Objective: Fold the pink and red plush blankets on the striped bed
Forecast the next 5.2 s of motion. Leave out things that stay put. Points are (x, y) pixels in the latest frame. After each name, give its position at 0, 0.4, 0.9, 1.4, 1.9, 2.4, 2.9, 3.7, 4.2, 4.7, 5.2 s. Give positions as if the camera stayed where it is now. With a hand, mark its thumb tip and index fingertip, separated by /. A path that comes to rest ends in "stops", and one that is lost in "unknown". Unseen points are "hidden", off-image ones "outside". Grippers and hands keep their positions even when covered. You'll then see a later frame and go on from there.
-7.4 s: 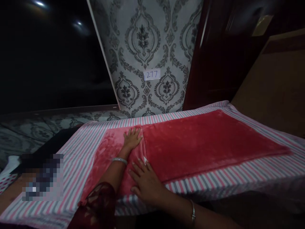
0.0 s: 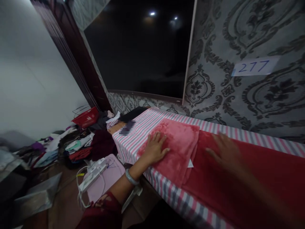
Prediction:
pink-red plush blanket: (236, 175) (236, 175) (236, 175) (236, 175) (271, 205) (282, 209) (275, 199) (262, 180) (247, 175) (252, 180) (252, 180)
left hand: (169, 149)/(166, 136) (172, 164)/(168, 147) (171, 160)/(168, 145) (171, 158)/(168, 144) (180, 178)/(183, 170) (180, 163)/(183, 163) (184, 181)/(188, 170) (181, 176)/(187, 170) (183, 187)/(190, 178) (171, 126)/(169, 120) (173, 127)/(171, 121)
right hand: (198, 143)/(203, 132) (179, 144)/(185, 136) (175, 147)/(180, 138) (176, 162)/(180, 150) (193, 173)/(187, 160) (184, 170)/(179, 167) (192, 184)/(183, 179) unknown

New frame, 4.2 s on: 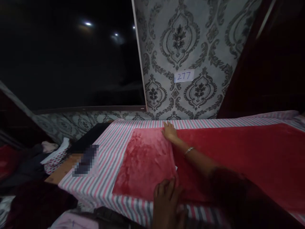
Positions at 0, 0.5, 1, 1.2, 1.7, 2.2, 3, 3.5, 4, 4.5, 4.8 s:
left hand: (178, 202)/(180, 187) (144, 137)/(140, 131) (146, 137)/(142, 132) (144, 141)/(141, 135) (145, 162)/(142, 149) (160, 153)/(157, 142) (178, 146)/(173, 137) (176, 148)/(172, 138) (176, 147)/(172, 137) (175, 147)/(171, 138) (174, 146)/(170, 137)
right hand: (162, 132)/(163, 124) (150, 150)/(154, 139) (154, 154)/(157, 142) (154, 167)/(157, 150) (163, 190)/(163, 168) (211, 179)/(207, 163) (240, 173)/(236, 159) (237, 153)/(233, 142) (224, 148)/(221, 139) (276, 153)/(275, 144) (277, 154)/(277, 145)

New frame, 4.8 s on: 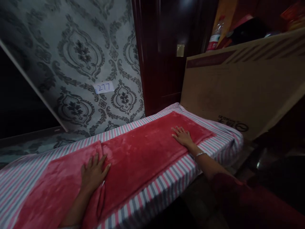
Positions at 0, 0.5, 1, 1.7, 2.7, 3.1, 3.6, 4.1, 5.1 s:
pink-red plush blanket: (132, 160) (132, 160) (139, 156) (141, 153) (143, 153) (143, 154) (143, 158) (141, 155) (137, 150)
left hand: (107, 164)/(104, 155) (106, 163)/(104, 154) (107, 162)/(104, 154) (127, 148)/(124, 140) (131, 149)/(127, 141) (131, 150)/(127, 141) (131, 150)/(127, 141) (132, 149)/(126, 141) (133, 144)/(127, 138)
right hand: (172, 135)/(172, 129) (197, 132)/(197, 128) (207, 129)/(209, 130) (200, 125)/(203, 126) unknown

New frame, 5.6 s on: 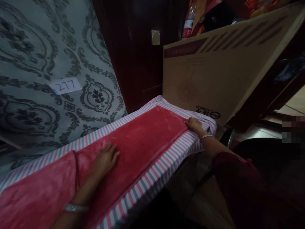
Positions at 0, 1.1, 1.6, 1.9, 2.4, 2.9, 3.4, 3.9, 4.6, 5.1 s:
pink-red plush blanket: (112, 162) (123, 166) stops
left hand: (118, 153)/(117, 146) (67, 200)/(59, 186) (77, 202)/(67, 190) (75, 202)/(67, 190) outside outside outside outside (30, 225)/(24, 213) (29, 225)/(22, 213)

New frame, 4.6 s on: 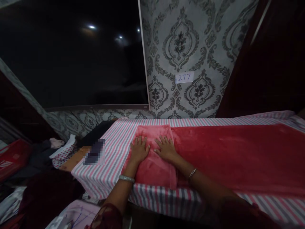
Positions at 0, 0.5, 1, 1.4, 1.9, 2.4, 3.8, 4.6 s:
left hand: (148, 146)/(145, 138) (147, 145)/(144, 138) (150, 131)/(144, 127) (151, 131)/(144, 128) (144, 129)/(139, 124) (148, 131)/(146, 128) (145, 145)/(143, 137) (143, 144)/(140, 136)
right hand: (154, 149)/(155, 139) (158, 135)/(162, 129) (158, 134)/(162, 129) (159, 134)/(164, 129) (160, 134)/(164, 129) (152, 134)/(154, 129) (150, 147)/(152, 138) (154, 154)/(159, 142)

